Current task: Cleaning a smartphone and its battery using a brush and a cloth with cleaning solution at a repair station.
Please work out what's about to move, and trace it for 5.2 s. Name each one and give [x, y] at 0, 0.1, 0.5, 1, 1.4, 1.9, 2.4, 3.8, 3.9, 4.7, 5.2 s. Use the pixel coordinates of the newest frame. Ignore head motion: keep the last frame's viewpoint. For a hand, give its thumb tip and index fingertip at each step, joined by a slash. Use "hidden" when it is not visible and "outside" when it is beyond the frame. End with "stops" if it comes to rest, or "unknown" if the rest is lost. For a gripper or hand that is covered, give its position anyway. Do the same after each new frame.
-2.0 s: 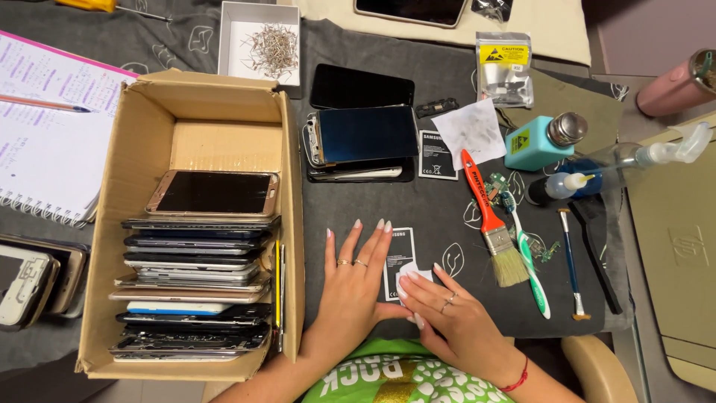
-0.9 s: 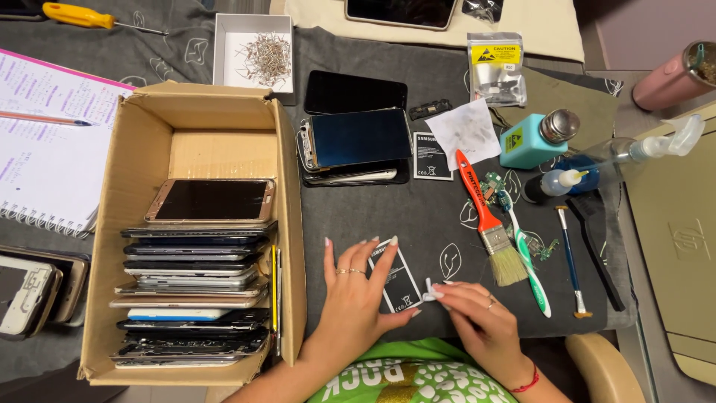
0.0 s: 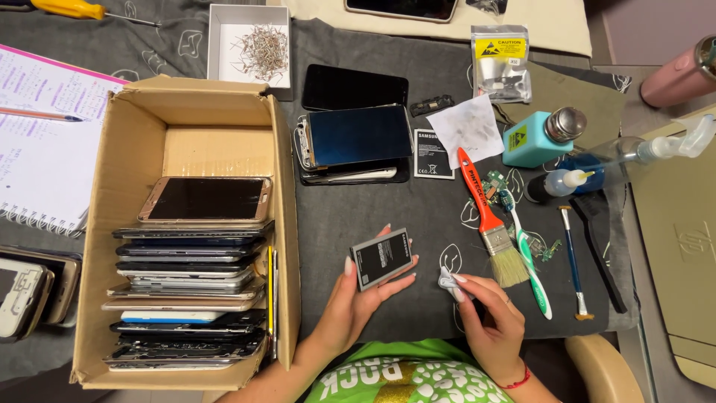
black and silver Samsung battery: [381, 257] [380, 254] [391, 246] [409, 265] [407, 264] [406, 257] stops
small white cleaning wipe: [450, 282] [450, 282] [450, 282] [453, 281] [429, 254] [416, 266] [412, 270] [402, 256] [403, 256] [395, 265] [401, 267]
left hand: [351, 260]/[389, 231] [348, 258]/[380, 226] [397, 281]/[375, 233] [421, 313]/[397, 256] [415, 299]/[391, 248] [413, 298]/[394, 253] [395, 281]/[393, 274] [393, 275]/[390, 264] [395, 279]/[394, 267] [391, 277]/[389, 252] [396, 283]/[395, 251]
right hand: [460, 296]/[456, 282] [460, 296]/[456, 282] [459, 296]/[456, 282] [460, 292]/[459, 277] [435, 257]/[428, 247] [420, 260]/[408, 243] [419, 265]/[411, 253] [411, 269]/[410, 260] [412, 267]/[412, 258] [403, 289]/[401, 265] [414, 278]/[410, 264]

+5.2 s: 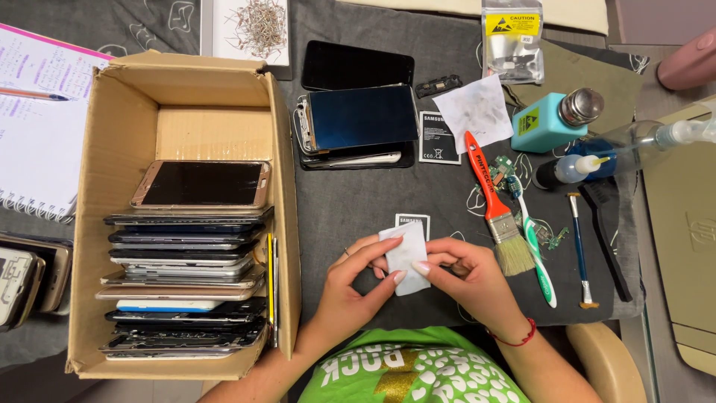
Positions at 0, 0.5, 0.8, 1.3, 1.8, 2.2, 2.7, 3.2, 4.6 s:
small white cleaning wipe: [405, 257] [411, 280] [411, 278] [412, 266] [415, 266] [416, 270] [407, 266] [412, 267] [410, 287]
left hand: [400, 275]/[399, 242] [390, 269]/[400, 266] [387, 267]/[402, 265] [392, 266]/[391, 267] [399, 276]/[404, 260] [401, 277]/[405, 264] [402, 273]/[403, 252] [402, 272]/[398, 244] [380, 260]/[387, 229]
right hand: [418, 268]/[414, 255] [430, 268]/[416, 273] [429, 265]/[417, 264] [416, 269]/[422, 248] [417, 268]/[421, 247] [419, 277]/[418, 253] [421, 277]/[407, 266] [409, 304]/[403, 263] [438, 309]/[402, 294]

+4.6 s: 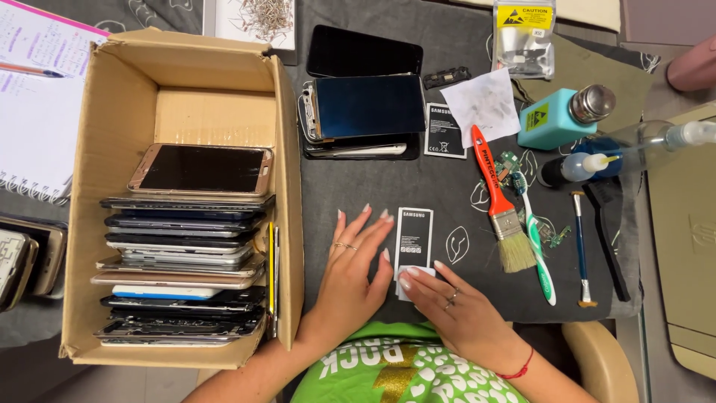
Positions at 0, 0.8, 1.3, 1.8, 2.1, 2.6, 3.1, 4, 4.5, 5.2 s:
small white cleaning wipe: [412, 281] [420, 216] [427, 277] [423, 241] [419, 220] [394, 212] [402, 265] [431, 280] [406, 211] [424, 221]
left hand: [384, 253]/[392, 222] [419, 288]/[406, 236] [412, 281]/[404, 234] [417, 283]/[404, 236] [415, 280]/[402, 236] [409, 279]/[392, 232] [406, 284]/[407, 231] [418, 284]/[411, 242] [419, 280]/[402, 225] [418, 281]/[405, 232]
right hand: [440, 303]/[404, 288] [440, 236]/[420, 209] [445, 305]/[423, 275] [443, 263]/[423, 236] [440, 238]/[419, 212] [408, 236]/[386, 213] [419, 284]/[395, 260] [450, 302]/[428, 276] [426, 243]/[403, 216] [443, 238]/[423, 213]

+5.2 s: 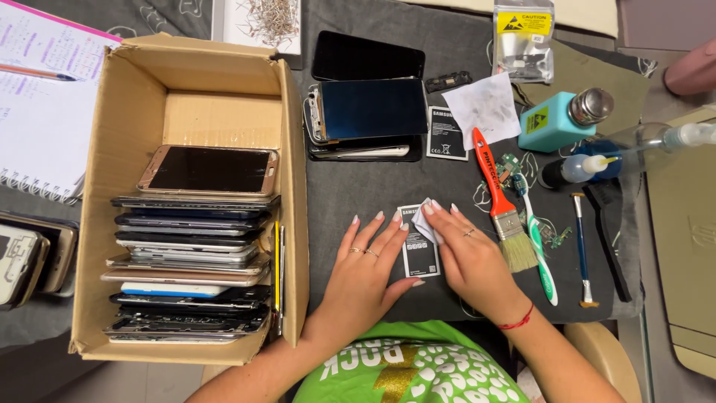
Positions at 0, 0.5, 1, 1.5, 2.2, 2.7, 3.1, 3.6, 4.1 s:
black and silver Samsung battery: [418, 241] [418, 241] [414, 235] [406, 234] [402, 230] [399, 230] [404, 235] [408, 237] [411, 238]
small white cleaning wipe: [426, 221] [438, 270] [459, 253] [426, 234] [406, 246] [413, 234] [425, 241] [425, 242] [397, 238]
left hand: [420, 280]/[407, 231] [424, 281]/[414, 239] [413, 272]/[408, 247] [378, 245]/[383, 225] [371, 238]/[375, 221] [368, 237]/[376, 221] [370, 238]/[379, 224] [377, 243]/[383, 228] [381, 247]/[388, 231]
right hand: [445, 238]/[425, 213] [439, 292]/[439, 268] [467, 260]/[470, 241] [440, 253]/[427, 229] [421, 263]/[401, 252] [412, 250]/[415, 225] [425, 262]/[423, 231] [415, 262]/[427, 228] [389, 260]/[413, 247]

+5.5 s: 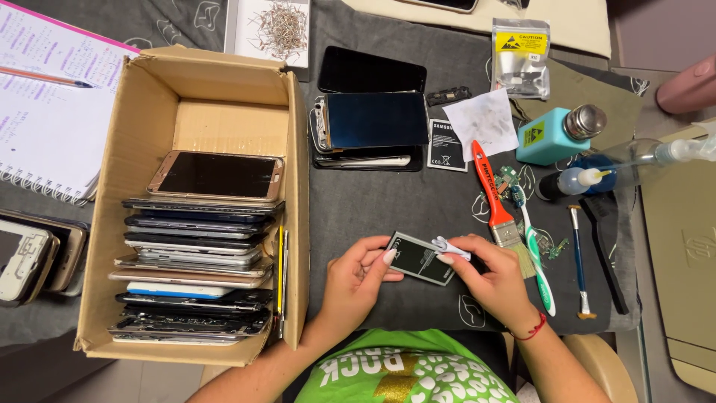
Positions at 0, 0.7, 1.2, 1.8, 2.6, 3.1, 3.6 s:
black and silver Samsung battery: [422, 259] [415, 251] [421, 258] [417, 250] [307, 185] [184, 128] [180, 174]
small white cleaning wipe: [450, 247] [452, 256] [467, 250] [459, 207] hidden hidden hidden
rose-gold smartphone with black screen: [217, 177] [217, 177] [217, 177] [217, 177] [217, 177] [217, 177] [213, 195]
left hand: [390, 257]/[393, 245] [379, 249]/[380, 238] [387, 255]/[391, 244] [382, 252]/[384, 239] [380, 253]/[386, 245] stops
right hand: [445, 258]/[447, 247] [444, 273]/[456, 242] [463, 254]/[457, 257] [463, 236]/[460, 219] [335, 183]/[318, 173] [204, 131]/[209, 126] [189, 177]/[188, 171]

